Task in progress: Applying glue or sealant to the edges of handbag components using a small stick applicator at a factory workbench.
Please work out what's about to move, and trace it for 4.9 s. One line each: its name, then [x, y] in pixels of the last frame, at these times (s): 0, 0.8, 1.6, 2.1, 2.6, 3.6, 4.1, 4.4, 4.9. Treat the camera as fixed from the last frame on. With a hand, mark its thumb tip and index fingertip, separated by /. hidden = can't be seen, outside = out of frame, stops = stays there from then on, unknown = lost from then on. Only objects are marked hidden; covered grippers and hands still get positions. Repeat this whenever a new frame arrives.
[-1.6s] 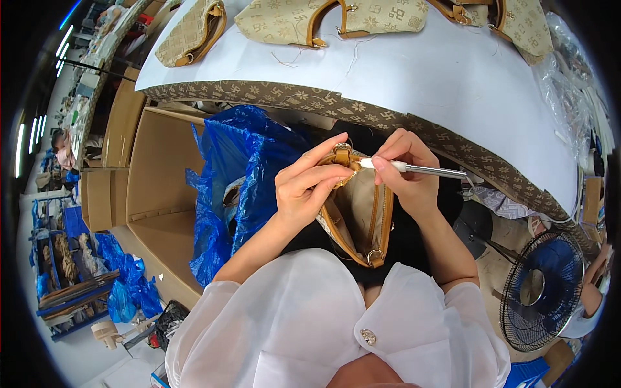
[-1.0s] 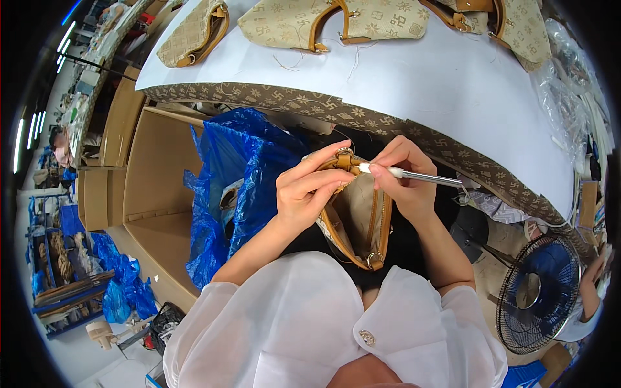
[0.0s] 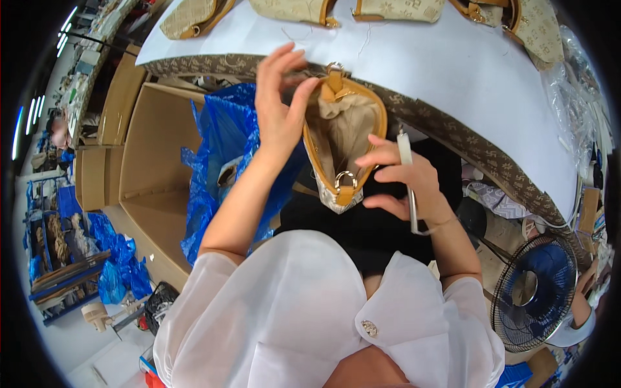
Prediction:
beige patterned handbag with tan trim: [344, 138] [354, 147] [343, 148] stops
white and silver pen-shaped applicator: [409, 180] [403, 208] [381, 214] [392, 208] [387, 210] stops
left hand: [323, 90]/[316, 67] [342, 198]/[334, 184] [323, 202]/[321, 195] [332, 200]/[334, 193] [330, 203]/[334, 196] [336, 202]/[339, 194] [330, 197]/[334, 191] [332, 201]/[335, 194] [336, 189]/[336, 182]
right hand: [366, 190]/[381, 179] [368, 210]/[376, 216] [354, 216]/[358, 221] [362, 197]/[363, 203] [360, 202]/[360, 209] stops

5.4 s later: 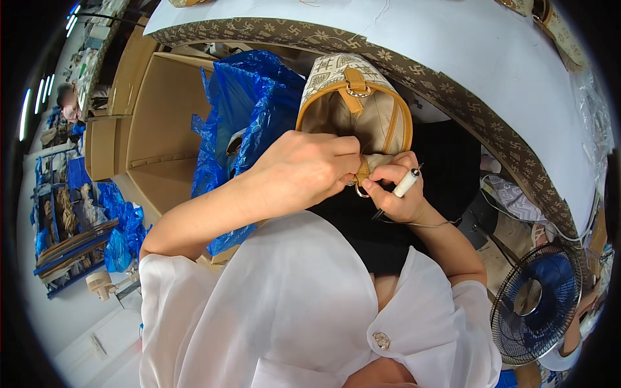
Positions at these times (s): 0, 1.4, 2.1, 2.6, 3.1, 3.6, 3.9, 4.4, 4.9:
white and silver pen-shaped applicator: [399, 192] [416, 194] [434, 188] [426, 194] [427, 190] [426, 175] [428, 174] [416, 189] [410, 195]
left hand: [347, 174]/[348, 171] [344, 168]/[363, 162] [352, 175]/[361, 167] [353, 176]/[360, 167] [346, 173]/[358, 168] [351, 180]/[353, 176] [351, 180]/[345, 173] [348, 177]/[348, 171] unknown
right hand: [364, 184]/[370, 188] [376, 195]/[382, 186] [392, 184]/[398, 179] [384, 186]/[394, 183] [385, 188]/[395, 181] [395, 176]/[403, 172] [397, 174]/[406, 173] [375, 185]/[385, 182] [373, 192]/[379, 186]

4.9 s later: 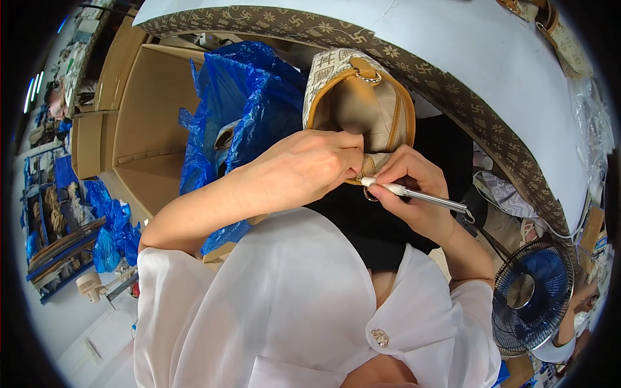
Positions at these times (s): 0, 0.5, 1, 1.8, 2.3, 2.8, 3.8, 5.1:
white and silver pen-shaped applicator: [412, 194] [435, 167] [431, 176] [417, 188] [414, 187] [414, 189] [418, 167] [524, 160]
right hand: [375, 190]/[382, 185] [411, 166]/[419, 163] [394, 177]/[405, 173] [377, 187]/[385, 180] [375, 185]/[384, 180] [374, 187]/[383, 181] [375, 168]/[387, 163] [511, 139]/[508, 131]

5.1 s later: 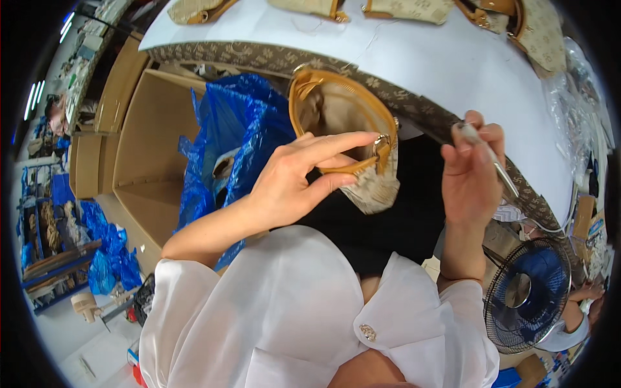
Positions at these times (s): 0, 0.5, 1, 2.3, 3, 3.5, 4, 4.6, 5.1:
beige patterned handbag with tan trim: [347, 136] [397, 206] [396, 207] [397, 210] [407, 203] stops
white and silver pen-shaped applicator: [489, 158] [467, 195] [459, 197] [451, 201] [459, 200] [453, 200] [455, 201] [458, 203] [451, 205]
left hand: [343, 182]/[362, 149] [390, 188]/[389, 143] [396, 163]/[398, 160] unknown
right hand: [474, 143]/[472, 137] [451, 179]/[451, 182] [435, 177]/[440, 181] [416, 179]/[427, 180] [422, 183]/[431, 185] [416, 182]/[425, 182] unknown

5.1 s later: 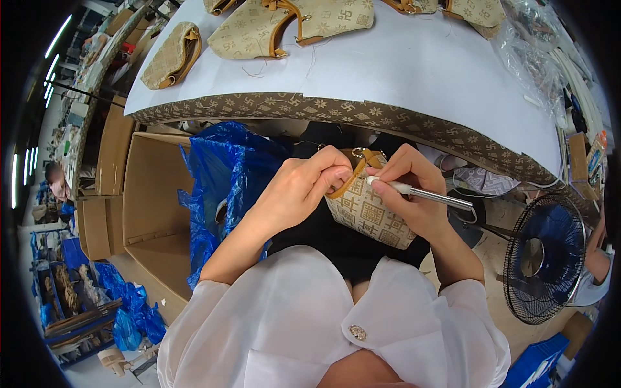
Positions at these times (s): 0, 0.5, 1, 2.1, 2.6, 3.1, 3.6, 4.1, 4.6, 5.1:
beige patterned handbag with tan trim: [371, 202] [373, 200] [366, 183] [362, 194] stops
white and silver pen-shaped applicator: [418, 193] [441, 181] [464, 169] [411, 173] [411, 178] [406, 180] [401, 182] stops
left hand: [345, 171]/[341, 171] [348, 164]/[345, 167] [328, 181]/[324, 171] [335, 203]/[329, 201] [335, 191]/[327, 186] [331, 191]/[326, 186] [328, 195]/[325, 191] [336, 177]/[322, 167] stops

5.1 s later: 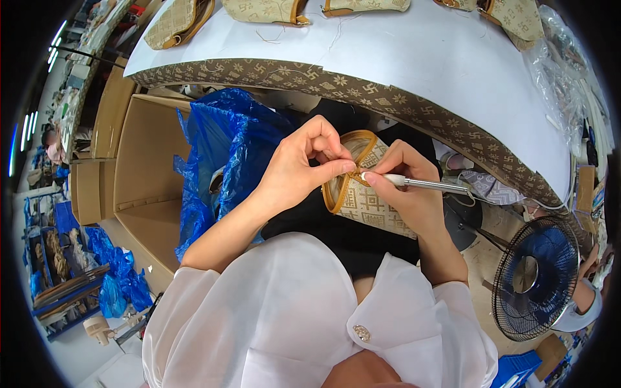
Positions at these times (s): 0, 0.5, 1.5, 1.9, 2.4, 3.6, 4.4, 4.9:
white and silver pen-shaped applicator: [413, 182] [415, 181] [412, 181] [413, 181] [413, 182] [529, 180] [540, 209] [550, 181]
beige patterned handbag with tan trim: [180, 22] [180, 22] [180, 22] [180, 22] [180, 22] [180, 22] [176, 9] [365, 169]
left hand: [352, 165]/[335, 150] [347, 159]/[329, 143] [350, 163]/[333, 145] [350, 162]/[333, 144] [349, 166]/[337, 145] [108, 283]/[160, 301] [166, 5]/outside [334, 141]/[338, 127]
right hand: [368, 179]/[380, 180] [369, 178]/[381, 177] [368, 178]/[380, 177] [366, 175]/[382, 175] [367, 176]/[384, 176] [531, 153]/[526, 168] [546, 183]/[539, 192] [559, 167]/[555, 172]

